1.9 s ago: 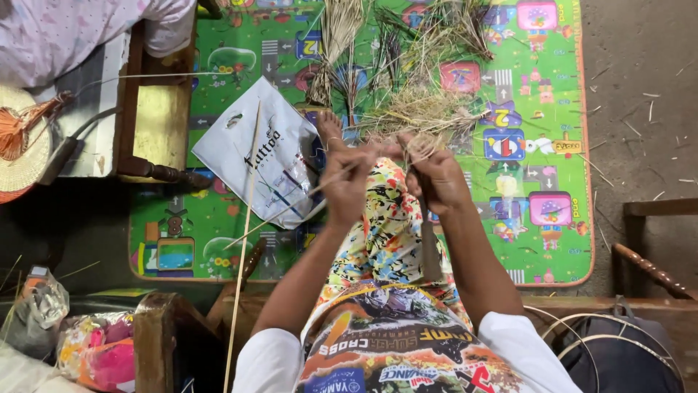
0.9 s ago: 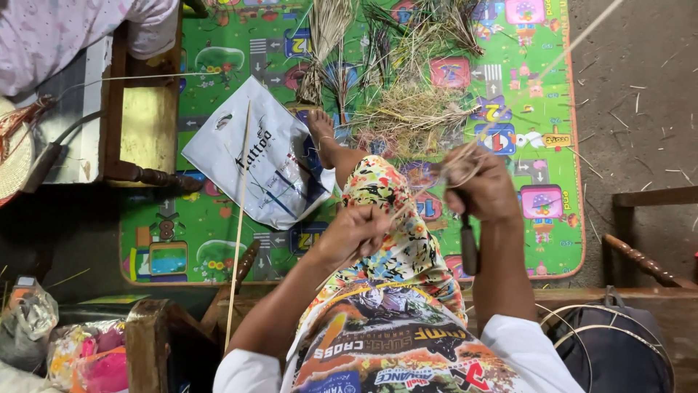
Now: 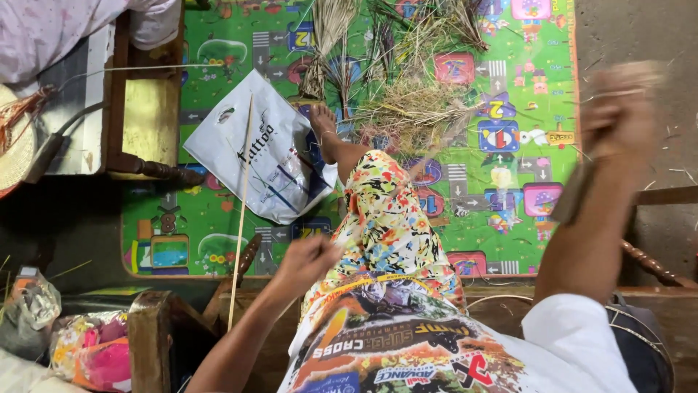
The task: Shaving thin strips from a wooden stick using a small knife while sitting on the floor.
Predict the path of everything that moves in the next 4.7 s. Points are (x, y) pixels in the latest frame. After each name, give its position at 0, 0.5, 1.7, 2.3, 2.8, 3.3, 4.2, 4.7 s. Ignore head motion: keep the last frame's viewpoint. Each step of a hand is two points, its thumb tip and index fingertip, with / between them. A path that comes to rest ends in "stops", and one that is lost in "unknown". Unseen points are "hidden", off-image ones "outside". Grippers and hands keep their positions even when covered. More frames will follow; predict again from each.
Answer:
small knife with dark handle: (583, 166) (443, 215) (523, 167) (457, 209) (437, 214) (449, 191) (484, 178) (443, 211)
thin pale wooden stick: (404, 180) (446, 129) (442, 176) (433, 104) (441, 113) (424, 136) (428, 151) (429, 135)
left hand: (340, 251)/(333, 262) (393, 192)/(396, 196) (330, 274)/(328, 285) (381, 192)/(380, 193) (396, 183)/(392, 190) (371, 219)/(372, 228) (334, 250)/(338, 252) (396, 192)/(388, 194)
right hand: (612, 87)/(614, 81) (427, 167)/(430, 159) (522, 107)/(521, 96) (435, 154)/(440, 152) (413, 167)/(416, 157) (431, 137)/(437, 130) (476, 127)/(472, 110) (417, 165)/(415, 164)

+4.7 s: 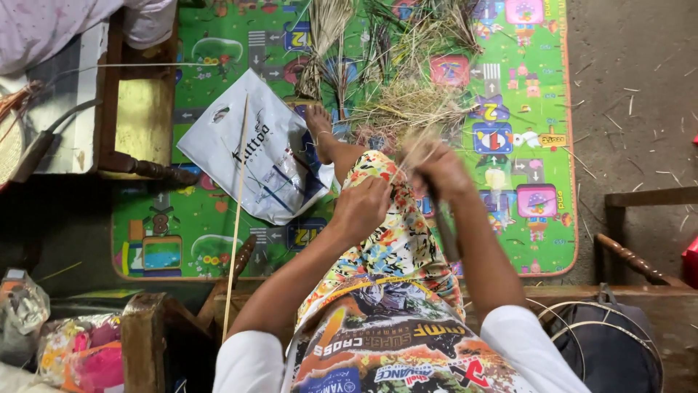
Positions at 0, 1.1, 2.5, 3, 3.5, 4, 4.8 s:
small knife with dark handle: (438, 210) (498, 159) (486, 174) (448, 211) (448, 203) (498, 162) (476, 189)
thin pale wooden stick: (425, 133) (422, 179) (393, 205) (417, 130) (424, 152) (403, 197) (409, 188)
left hand: (393, 190)/(385, 192) (355, 259)/(348, 268) (354, 253)/(354, 262) (382, 198)/(378, 204) (390, 207)/(385, 216) (353, 261)/(351, 267) (367, 227)/(376, 235)
right hand: (414, 163)/(412, 163) (493, 104)/(494, 102) (474, 116)/(478, 112) (420, 158)/(424, 148) (429, 152)/(434, 143) (492, 106)/(500, 101) (466, 130)/(464, 122)

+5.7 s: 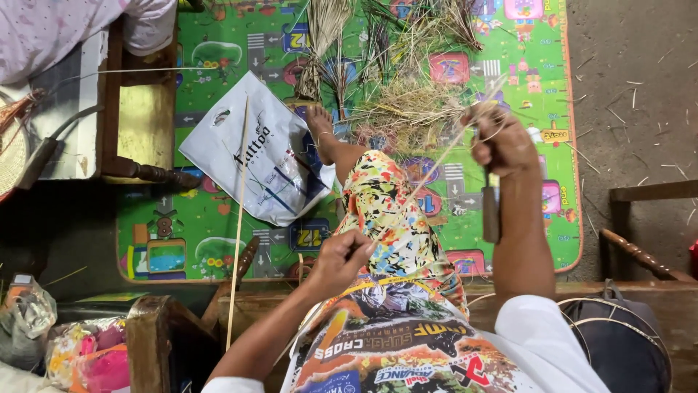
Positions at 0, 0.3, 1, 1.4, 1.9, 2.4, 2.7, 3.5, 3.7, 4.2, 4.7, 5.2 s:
small knife with dark handle: (486, 178) (533, 146) (459, 215) (523, 163) (431, 222) (441, 207) (452, 189) (497, 162) (509, 155) (437, 192) (458, 195) (432, 217)
thin pale wooden stick: (404, 205) (386, 206) (405, 192) (391, 224) (403, 169) (396, 181) (391, 194) (243, 178) (238, 152) (370, 193) (399, 167) (440, 121)
left hand: (374, 246)/(374, 251) (348, 254)/(346, 264) (374, 229)/(374, 236) (352, 264)/(350, 274) (393, 183)/(390, 184) (387, 202)/(385, 207) (377, 226)/(375, 230) (257, 178)/(262, 180) (255, 144)/(257, 150) (388, 169)/(388, 159) (372, 202)/(373, 205) (392, 188)/(394, 193)
right hand: (481, 119)/(478, 112) (548, 76)/(550, 71) (435, 169)/(429, 156) (515, 96)/(518, 97) (402, 176)/(402, 166) (420, 153)/(418, 143) (434, 131)/(432, 123) (505, 110)/(513, 93) (497, 109)/(498, 105) (430, 135)/(432, 129) (444, 142)/(447, 145) (411, 173)/(413, 163)

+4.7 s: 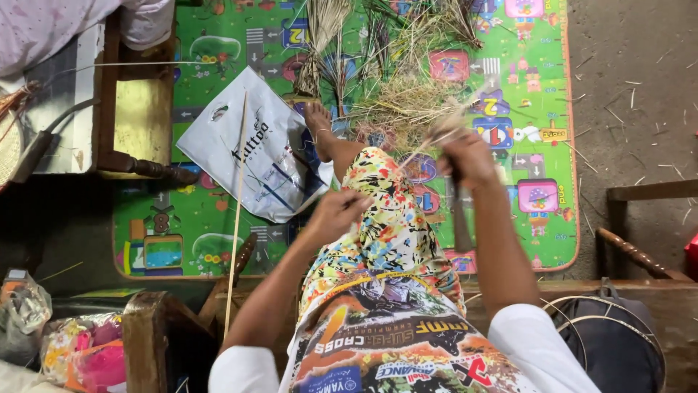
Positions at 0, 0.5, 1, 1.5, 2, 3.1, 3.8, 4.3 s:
small knife with dark handle: (457, 194) (430, 217) (468, 182) (502, 160) (490, 174) (452, 224) (532, 158) (442, 228)
thin pale wooden stick: (398, 166) (439, 121) (435, 153) (416, 186) (397, 190) (435, 155) (435, 180) (436, 148)
left hand: (371, 201)/(372, 204) (391, 187)/(393, 193) (365, 236)/(366, 244) (319, 288)/(324, 292) (305, 270)/(312, 282) (386, 212)/(387, 216) (346, 262)/(346, 272) (380, 217)/(383, 223)
right hand: (443, 141)/(446, 144) (410, 172)/(412, 162) (458, 134)/(460, 129) (496, 113)/(497, 104) (475, 110)/(467, 102) (420, 179)/(414, 167) (537, 93)/(549, 83) (408, 180)/(404, 172)

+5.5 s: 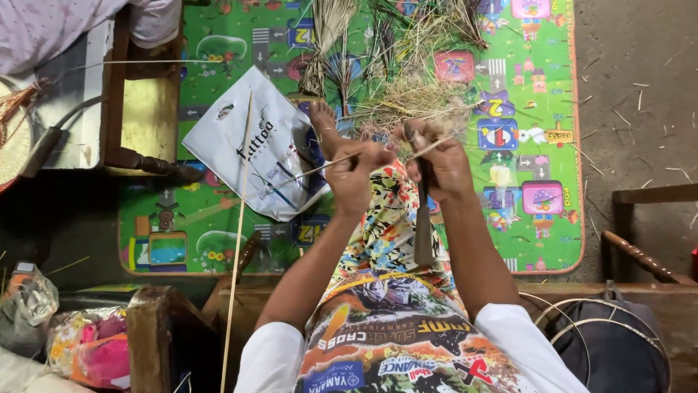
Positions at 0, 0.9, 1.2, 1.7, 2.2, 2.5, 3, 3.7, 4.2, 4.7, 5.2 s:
small knife with dark handle: (422, 201) (442, 230) (453, 226) (482, 196) (542, 149) (573, 153) (437, 228) (496, 170) (525, 157) (461, 184) (440, 212)
thin pale wooden stick: (349, 159) (490, 101) (483, 117) (444, 158) (421, 195) (405, 176) (433, 136) (420, 182) (387, 148) (406, 174) (395, 186)
left hand: (379, 149)/(379, 151) (393, 199)/(389, 206) (382, 220)/(380, 228) (355, 251)/(352, 259) (322, 288)/(323, 298) (314, 281)/(317, 288) (383, 213)/(386, 218) (348, 273)/(343, 283) (317, 259)/(318, 264) (380, 208)/(379, 214) (390, 197)/(383, 203)
right hand: (415, 137)/(412, 124) (410, 197)/(406, 180) (427, 193)/(423, 175) (469, 142)/(468, 125) (552, 76)/(548, 73) (612, 51)/(597, 57) (410, 187)/(410, 178) (494, 104)/(485, 98) (532, 74)/(520, 72) (449, 121)/(447, 113) (417, 166)/(416, 156)

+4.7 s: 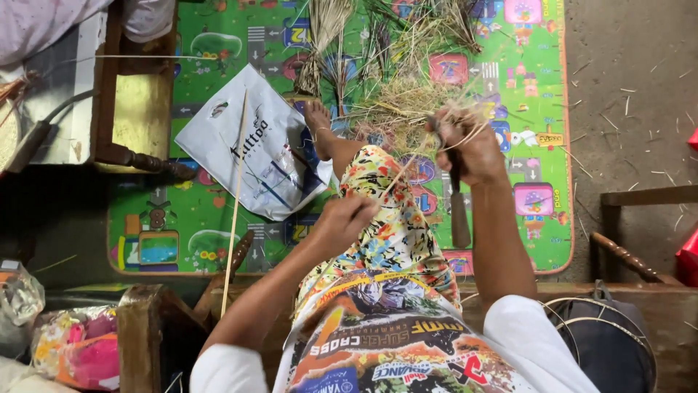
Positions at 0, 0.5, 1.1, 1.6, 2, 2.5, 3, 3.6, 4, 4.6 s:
small knife with dark handle: (455, 186) (434, 213) (464, 176) (502, 163) (428, 199) (470, 178) (460, 216) (504, 175) (493, 183) (477, 180)
thin pale wooden stick: (401, 175) (390, 187) (375, 212) (333, 195) (294, 179) (350, 208) (437, 162) (404, 203) (389, 169) (410, 187)
left hand: (376, 209)/(374, 214) (386, 198)/(379, 204) (355, 250)/(352, 255) (226, 167)/(230, 182) (370, 136)/(370, 146) (359, 199)/(366, 205) (384, 214)/(385, 216) (346, 261)/(349, 263) (361, 223)/(358, 222) (374, 235)/(377, 237)
right hand: (444, 122)/(441, 115) (411, 168)/(411, 158) (453, 111)/(453, 104) (504, 109)/(503, 80) (416, 142)/(403, 117) (470, 117)/(466, 109) (437, 171)/(436, 160) (501, 112)/(493, 110) (471, 114)/(466, 122) (468, 123)/(464, 114)

